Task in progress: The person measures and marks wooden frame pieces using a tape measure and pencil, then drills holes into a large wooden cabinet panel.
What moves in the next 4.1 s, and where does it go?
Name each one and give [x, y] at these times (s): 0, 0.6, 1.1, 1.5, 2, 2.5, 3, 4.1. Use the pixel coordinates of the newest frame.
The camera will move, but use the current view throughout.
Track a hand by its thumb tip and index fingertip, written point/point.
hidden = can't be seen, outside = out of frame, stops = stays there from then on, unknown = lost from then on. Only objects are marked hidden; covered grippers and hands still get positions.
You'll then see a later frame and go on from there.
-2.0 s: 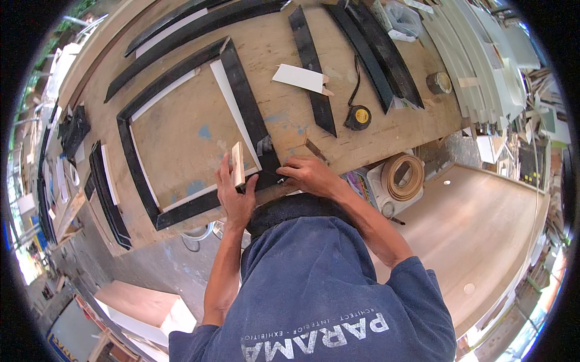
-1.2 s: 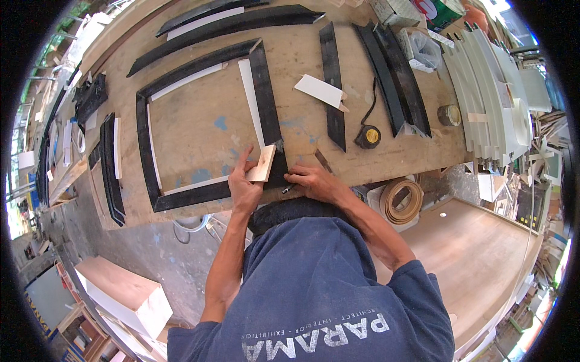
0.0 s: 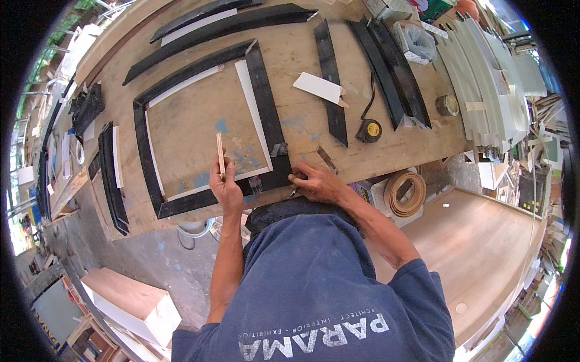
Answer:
small light plywood block: [220, 155] [249, 177] [252, 180] [252, 178] [255, 178] [260, 175] [231, 93] [254, 73]
dark mechanical pencil: [295, 192] [302, 202] [303, 206] [302, 204] [300, 204] [297, 198] [291, 198] [288, 199]
left hand: [237, 163]/[225, 151] [271, 196]/[240, 165] [268, 195]/[244, 166] [266, 195]/[244, 166] [264, 194]/[248, 165] [267, 192]/[254, 166] [260, 103]/[234, 101] [274, 87]/[248, 75]

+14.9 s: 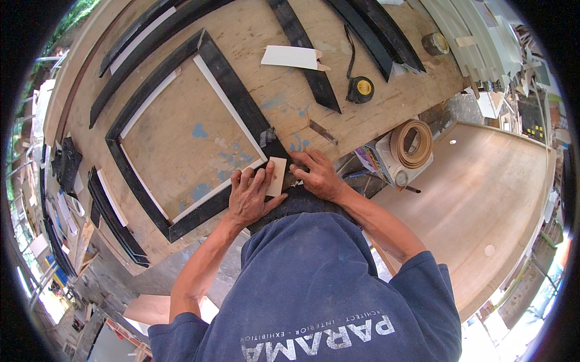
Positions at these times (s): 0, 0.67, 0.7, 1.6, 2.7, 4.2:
dark mechanical pencil: [297, 183] [297, 183] [297, 183] [298, 183] hidden [315, 137]
right hand: [296, 174]/[297, 171] [294, 173]/[297, 172] [295, 173]/[297, 172] [295, 174]/[297, 172] [295, 175]/[295, 172] [306, 134]/[299, 141]

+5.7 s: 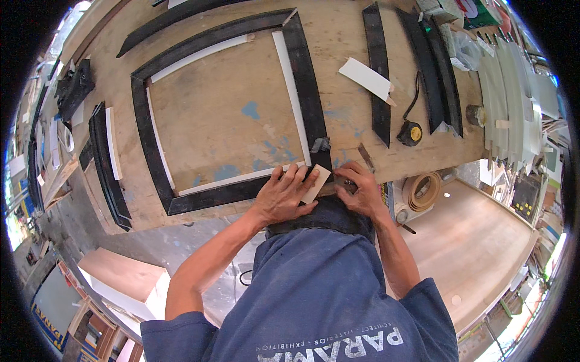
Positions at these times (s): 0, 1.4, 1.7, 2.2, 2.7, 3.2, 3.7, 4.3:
dark mechanical pencil: [347, 183] [336, 165] [340, 167] [338, 167] [338, 165] [337, 164] [346, 164] [347, 164]
right hand: [339, 185]/[338, 173] [324, 166]/[322, 163] [328, 167]/[329, 165] [326, 169]/[324, 165] [325, 167]/[320, 163] [325, 164]/[320, 162] [334, 165]/[331, 167] [336, 166]/[332, 167]

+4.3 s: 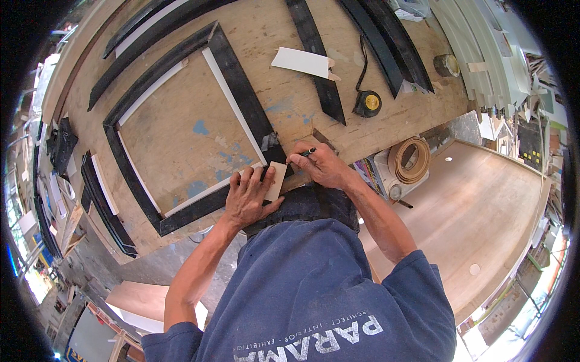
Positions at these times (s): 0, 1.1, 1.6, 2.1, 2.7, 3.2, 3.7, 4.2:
small light plywood block: [276, 181] [276, 181] [276, 182] [275, 181] [275, 181] [276, 181] [273, 181] [240, 176]
dark mechanical pencil: [305, 153] [301, 152] [293, 153] [288, 152] [297, 154] [307, 147] [330, 142] [329, 145]
left hand: [279, 201]/[272, 168] [279, 201]/[272, 168] [278, 201]/[272, 168] [278, 200]/[271, 169] [278, 200]/[271, 169] [279, 200]/[272, 168] [277, 202]/[271, 173] [240, 201]/[231, 159]
right hand: [292, 158]/[292, 159] [289, 158]/[288, 158] [279, 160]/[278, 157] [275, 160]/[276, 156] [285, 161]/[288, 158] [296, 149]/[294, 155] [330, 136]/[315, 145] [326, 136]/[306, 147]

